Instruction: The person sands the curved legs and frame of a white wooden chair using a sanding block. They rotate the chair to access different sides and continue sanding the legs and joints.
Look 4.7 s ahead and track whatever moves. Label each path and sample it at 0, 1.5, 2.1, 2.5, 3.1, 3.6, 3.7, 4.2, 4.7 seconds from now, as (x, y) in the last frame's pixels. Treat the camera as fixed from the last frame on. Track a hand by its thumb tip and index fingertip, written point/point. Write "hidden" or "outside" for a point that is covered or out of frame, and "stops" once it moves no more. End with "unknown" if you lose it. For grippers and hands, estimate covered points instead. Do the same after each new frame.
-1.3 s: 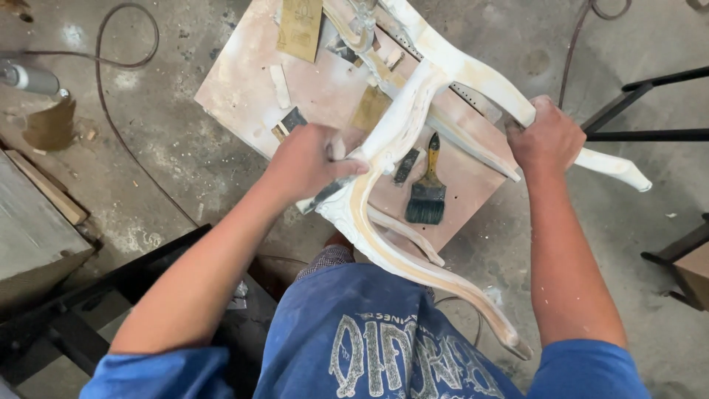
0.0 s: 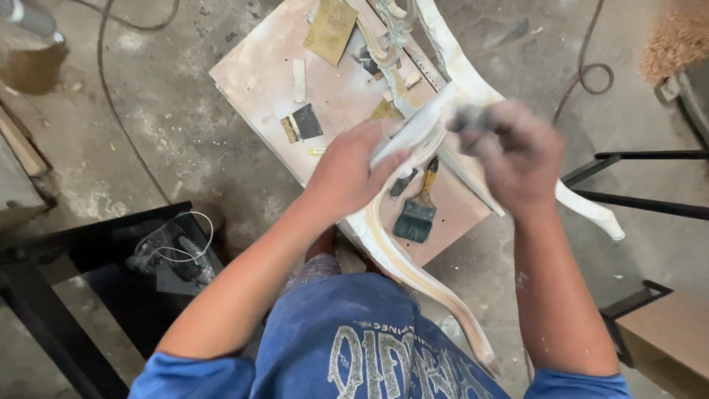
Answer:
white wooden chair frame: (430, 120) (405, 118) (410, 121) (409, 119) (411, 118) (425, 116) (426, 116) (432, 127) (443, 84)
folded gray sandpaper: (468, 120) (409, 154) hidden hidden hidden (493, 192) (520, 240) (481, 277) (350, 207)
left hand: (416, 150)/(401, 133) (368, 228)/(345, 161) (366, 230)/(345, 160) (366, 230)/(343, 162) (366, 232)/(346, 164) (386, 227)/(390, 168) (394, 222)/(399, 160) (330, 235)/(336, 196) (369, 183)/(356, 186)
right hand: (462, 132)/(471, 122) (407, 156)/(398, 149) (372, 189)/(371, 189) (380, 171)/(378, 167) (382, 182)/(380, 179) (494, 184)/(515, 189) (502, 219)/(516, 244) (469, 275)/(484, 261) (341, 245)/(353, 221)

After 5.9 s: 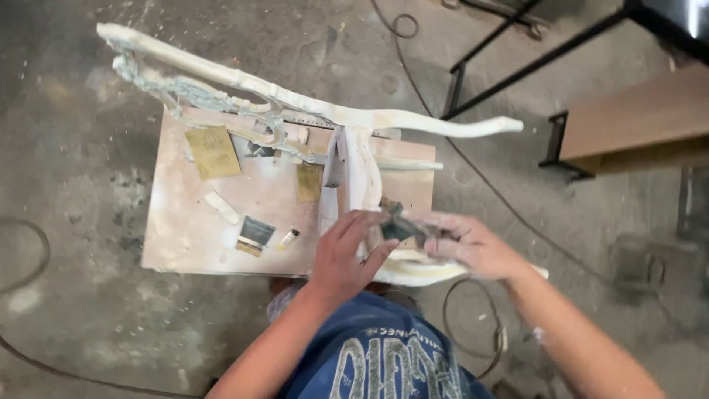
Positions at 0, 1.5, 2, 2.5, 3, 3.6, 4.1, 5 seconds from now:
white wooden chair frame: (358, 153) (363, 160) (363, 162) (362, 164) (365, 164) (366, 165) (368, 165) (379, 180)
folded gray sandpaper: (408, 228) hidden hidden hidden hidden hidden hidden (485, 146)
left hand: (398, 242)/(387, 216) (394, 228)/(364, 204) (394, 227)/(363, 204) (395, 224)/(364, 202) (395, 227)/(366, 203) (394, 228)/(366, 203) (394, 227)/(365, 204) (396, 263)/(357, 238)
right hand: (427, 245)/(411, 216) (432, 129)/(408, 128) (395, 153)/(366, 125) (423, 163)/(390, 127) (387, 157)/(355, 119) (435, 161)/(407, 126) (443, 148)/(421, 124) (492, 159)/(482, 136)

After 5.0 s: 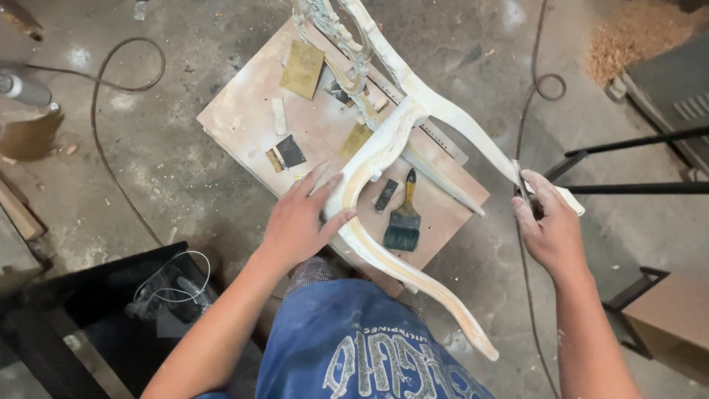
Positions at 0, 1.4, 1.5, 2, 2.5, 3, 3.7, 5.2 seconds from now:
white wooden chair frame: (392, 133) (396, 109) (399, 116) (404, 127) stops
folded gray sandpaper: (521, 186) (353, 189) (359, 176) (357, 174) (368, 166) (354, 175) (363, 162) (361, 173)
left hand: (353, 212)/(341, 173) (360, 61)/(405, 73) (397, 56)/(418, 39) (412, 69)/(390, 61) stops
right hand: (519, 202)/(525, 176) (331, 179)/(353, 174) (344, 171)/(360, 164) (340, 171)/(359, 162) (358, 156)/(371, 156) (344, 166)/(356, 164) (351, 157)/(368, 157) (343, 171)/(360, 166)

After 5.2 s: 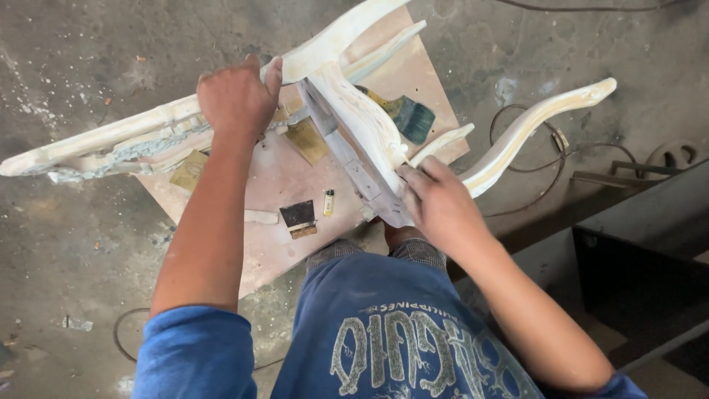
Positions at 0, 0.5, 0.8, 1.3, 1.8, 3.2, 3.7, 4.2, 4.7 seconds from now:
folded gray sandpaper: (408, 171) (408, 167) (406, 161) (429, 188) (412, 168) (447, 178) (447, 233) (459, 242) (428, 259)
left hand: (278, 60)/(253, 83) (281, 61)/(253, 82) (278, 60)/(254, 79) (280, 61)/(253, 82) (279, 61)/(253, 78) (443, 239)/(443, 227) (438, 208)/(427, 184) (432, 226)/(435, 221) (421, 261)/(421, 244)
right hand: (402, 190)/(397, 168) (399, 183)/(394, 167) (393, 174)/(397, 169) (424, 209)/(415, 189) (408, 189)/(399, 174) (439, 181)/(445, 189) (436, 205)/(428, 203) (446, 252)/(459, 242) (423, 271)/(422, 259)

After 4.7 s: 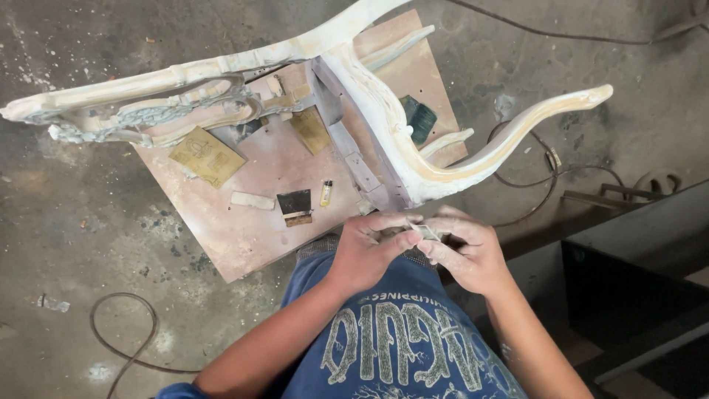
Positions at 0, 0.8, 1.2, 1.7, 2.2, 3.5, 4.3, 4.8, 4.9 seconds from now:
folded gray sandpaper: (425, 232) (468, 215) (428, 182) (428, 166) (432, 170) (428, 167) (423, 161) (462, 180) (435, 171)
left hand: (419, 232)/(420, 218) (421, 218)/(418, 183) (381, 150)/(379, 90) (308, 89)/(271, 52) (295, 69)/(267, 55) (292, 69)/(265, 58) (292, 69)/(266, 56) stops
right hand: (420, 243)/(420, 232) (444, 217)/(440, 200) (426, 195)/(422, 171) (415, 173)/(414, 154) (418, 181)/(416, 161) (412, 172)/(417, 157) (412, 174)/(410, 152) (446, 192)/(441, 176) (424, 184)/(415, 166)

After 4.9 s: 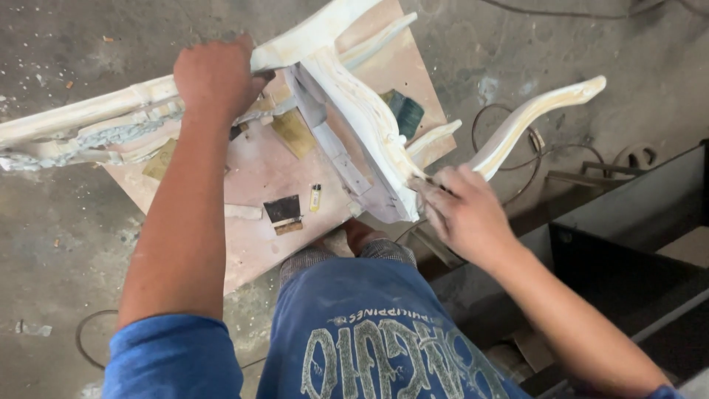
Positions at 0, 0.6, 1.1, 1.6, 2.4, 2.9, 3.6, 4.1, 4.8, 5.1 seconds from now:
folded gray sandpaper: (432, 185) (422, 178) (421, 175) (405, 176) (417, 180) (403, 171) (405, 177) (409, 181) stops
right hand: (422, 199)/(411, 181) (409, 192)/(404, 169) (406, 190)/(404, 168) (400, 182)/(397, 159) (409, 185)/(406, 157) (397, 169)/(392, 152) (399, 172)/(395, 155) (400, 180)/(395, 166) stops

